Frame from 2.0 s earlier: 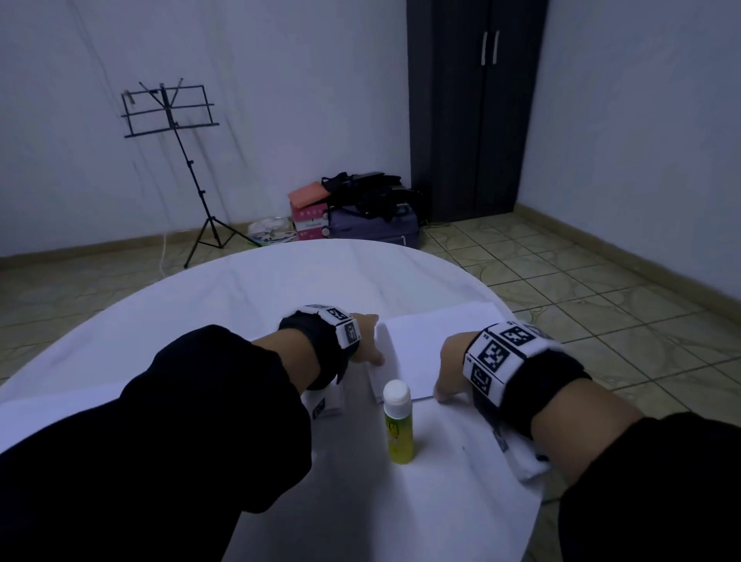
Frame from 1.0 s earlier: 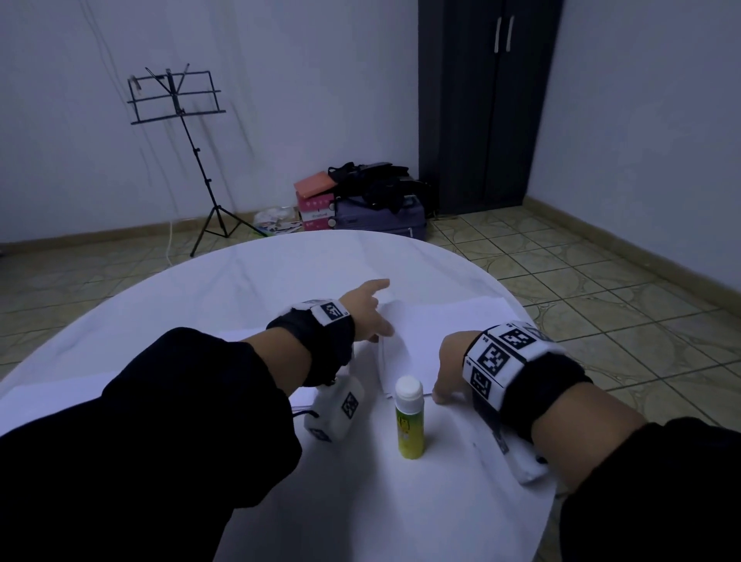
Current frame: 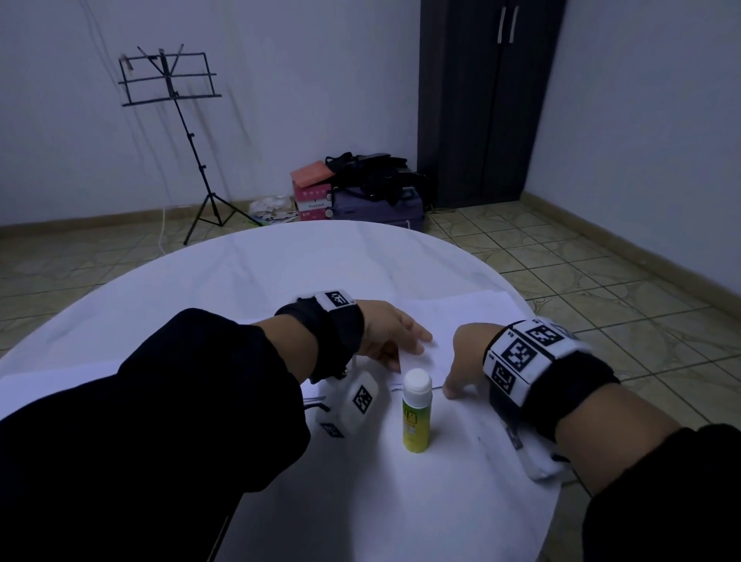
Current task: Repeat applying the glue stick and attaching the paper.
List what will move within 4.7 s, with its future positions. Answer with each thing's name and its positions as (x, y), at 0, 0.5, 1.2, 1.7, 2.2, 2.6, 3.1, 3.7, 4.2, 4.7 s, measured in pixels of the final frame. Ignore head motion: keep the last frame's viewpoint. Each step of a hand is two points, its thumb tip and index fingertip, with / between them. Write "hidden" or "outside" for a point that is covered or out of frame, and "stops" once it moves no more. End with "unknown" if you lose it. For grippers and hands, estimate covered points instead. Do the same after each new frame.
yellow glue stick: (417, 411) (417, 411) (417, 411) (417, 411) (417, 412) (314, 404) (132, 436) (288, 415) (116, 479) outside
white paper sheet: (452, 327) (457, 319) (458, 314) (375, 320) (265, 482) (249, 505) (242, 522) stops
left hand: (412, 352)/(428, 340) (403, 347)/(413, 338) (404, 350)/(415, 336) (322, 339)/(334, 303) (161, 528)/(202, 461) outside/(179, 504) outside/(181, 534) outside/(194, 507) outside/(171, 448) outside/(180, 471)
right hand: (445, 392)/(465, 369) (441, 353)/(457, 348) (511, 305)/(555, 298) (495, 405)/(503, 373) (415, 437)/(416, 407) (317, 404)/(335, 416) (131, 415)/(160, 418) (286, 397)/(313, 397) (118, 466)/(156, 464) (101, 560)/(133, 551)

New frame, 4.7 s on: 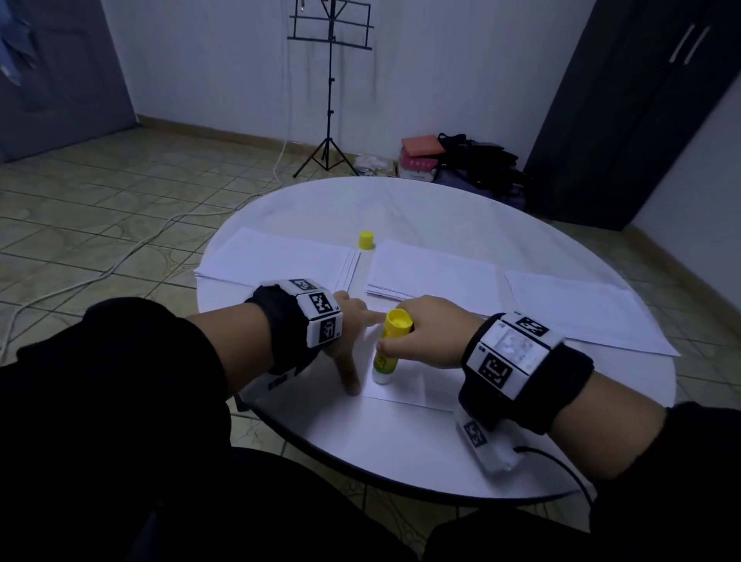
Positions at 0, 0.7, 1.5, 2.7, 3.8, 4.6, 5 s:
yellow glue stick: (390, 345) (512, 321) (532, 316) hidden (551, 326) stops
white paper sheet: (280, 261) (280, 261) (280, 261) (280, 261) (289, 269) (273, 245) (297, 229)
left hand: (359, 397)/(378, 324) (354, 398)/(384, 329) (356, 394)/(402, 333) (305, 304)/(304, 266) (258, 285)/(244, 272) (250, 261)/(211, 221) (235, 244)/(213, 206)
right hand: (378, 341)/(399, 342) (498, 317)/(512, 327) (538, 339)/(528, 315) (409, 314)/(424, 322) (309, 281)/(329, 270) (282, 256)/(300, 250) (328, 246)/(339, 241)

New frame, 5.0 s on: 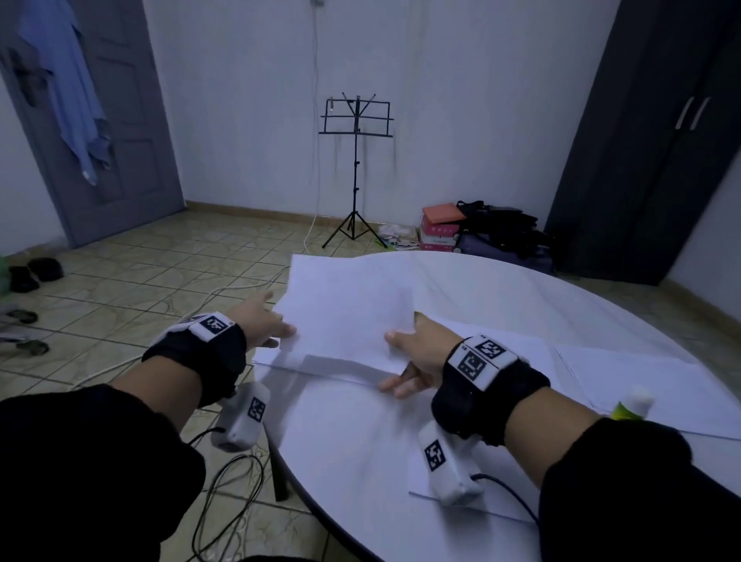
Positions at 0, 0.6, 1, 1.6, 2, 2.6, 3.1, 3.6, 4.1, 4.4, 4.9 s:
white paper sheet: (347, 313) (518, 439) (510, 455) (504, 457) (503, 458) (505, 457) (500, 460) (526, 469) stops
left hand: (292, 331)/(270, 295) (423, 448)/(430, 435) (414, 460)/(430, 451) (420, 463)/(431, 454) (424, 465)/(432, 452) (422, 467)/(432, 453) (418, 470)/(425, 454) (579, 531)/(551, 452) (563, 533)/(546, 444) (564, 533)/(537, 451) (560, 531)/(540, 438)
right hand: (385, 335)/(393, 327) (580, 479)/(607, 470) (568, 501)/(592, 493) (567, 503)/(592, 492) (570, 503)/(602, 490) (575, 507)/(610, 491) (597, 521)/(574, 444) (604, 526)/(579, 469) (578, 493)/(586, 461) (568, 494)/(590, 464) (570, 462)/(584, 462)

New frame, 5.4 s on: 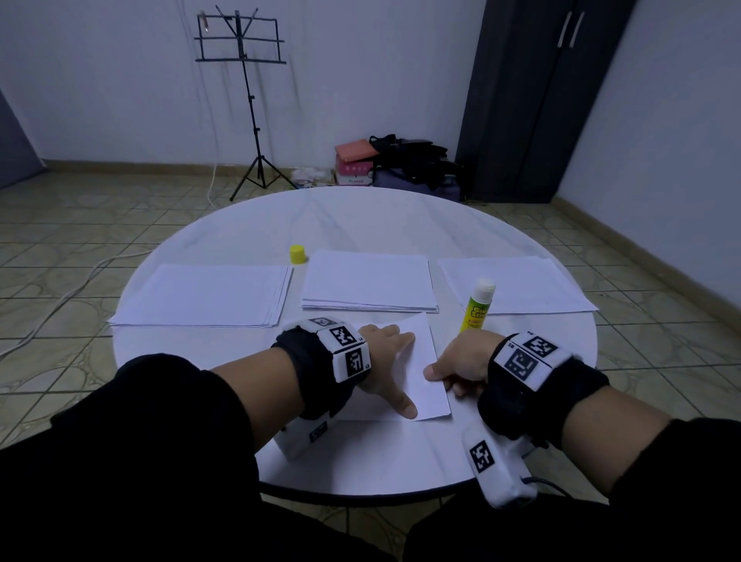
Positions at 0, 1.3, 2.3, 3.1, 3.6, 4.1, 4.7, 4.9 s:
white paper sheet: (394, 371) (379, 374) (379, 374) (355, 374) (355, 303) (370, 275) (376, 263) (376, 263)
left hand: (417, 415)/(405, 337) (396, 414)/(386, 347) (280, 424)/(295, 339) (278, 372)/(302, 333) (290, 298)/(298, 277) (339, 323)/(318, 273) (345, 318)/(321, 279) (377, 324)/(364, 277)
right hand: (423, 375)/(445, 386) (429, 410)/(424, 366) (382, 401)/(361, 337) (443, 423)/(405, 342) (410, 319)/(408, 302) (396, 321)/(413, 298) (402, 316)/(407, 302) (414, 353)/(418, 341)

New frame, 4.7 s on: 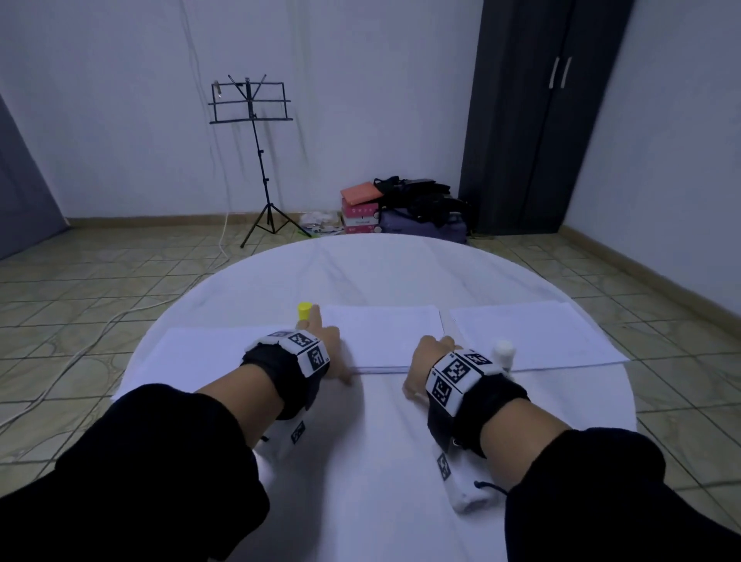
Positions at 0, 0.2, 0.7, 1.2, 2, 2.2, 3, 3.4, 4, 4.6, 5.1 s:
white paper sheet: (534, 335) (534, 335) (534, 335) (534, 335) (534, 335) (528, 327) (532, 323) (535, 321) (535, 317) stops
left hand: (357, 383)/(331, 339) (391, 389)/(375, 336) (473, 351)/(459, 334) (485, 346)/(470, 317) (484, 334)/(490, 323) (489, 337)/(491, 331) (488, 338)/(497, 330) (489, 333)/(500, 323) (490, 330)/(499, 325) stops
right hand: (417, 381)/(421, 364) (433, 424)/(436, 408) (549, 378)/(558, 387) (535, 358)/(513, 344) (534, 363)/(512, 341) (539, 364)/(521, 343) (535, 373)/(525, 346) (539, 376)/(526, 348) (507, 357)/(523, 341) (502, 354)/(521, 344) (510, 328)/(524, 343)

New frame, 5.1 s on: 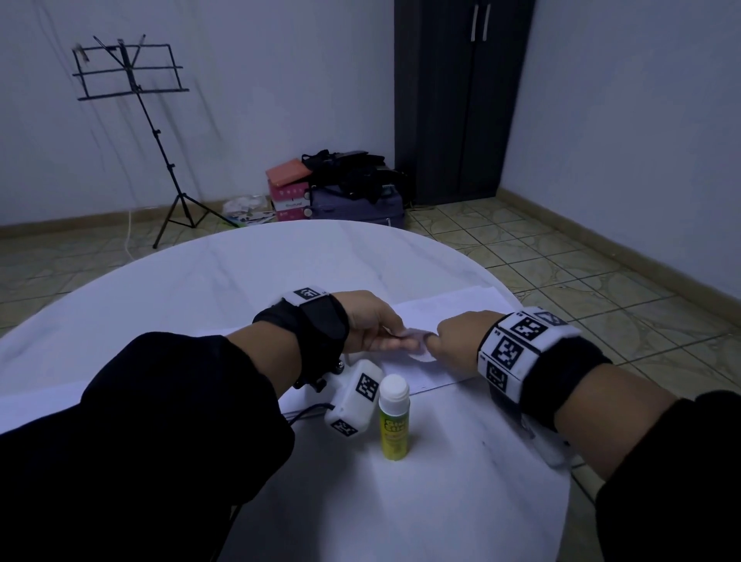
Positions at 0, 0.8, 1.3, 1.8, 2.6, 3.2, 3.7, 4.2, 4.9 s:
yellow glue stick: (394, 418) (394, 418) (394, 418) (394, 418) (390, 419) (219, 438) (161, 465) (338, 419) outside
white paper sheet: (446, 312) (441, 313) (464, 300) (398, 299) hidden hidden hidden hidden hidden
left hand: (398, 335)/(408, 333) (395, 333)/(400, 329) (384, 339)/(396, 335) (330, 307)/(341, 283) outside/(152, 511) outside/(186, 560) outside/(201, 534) outside/(180, 520) outside/(175, 519)
right hand: (421, 336)/(442, 348) (462, 321)/(470, 327) (458, 363)/(452, 327) (481, 352)/(484, 352) (383, 437)/(384, 432) (194, 465)/(237, 437) (137, 456)/(181, 458) (323, 412)/(352, 426) outside

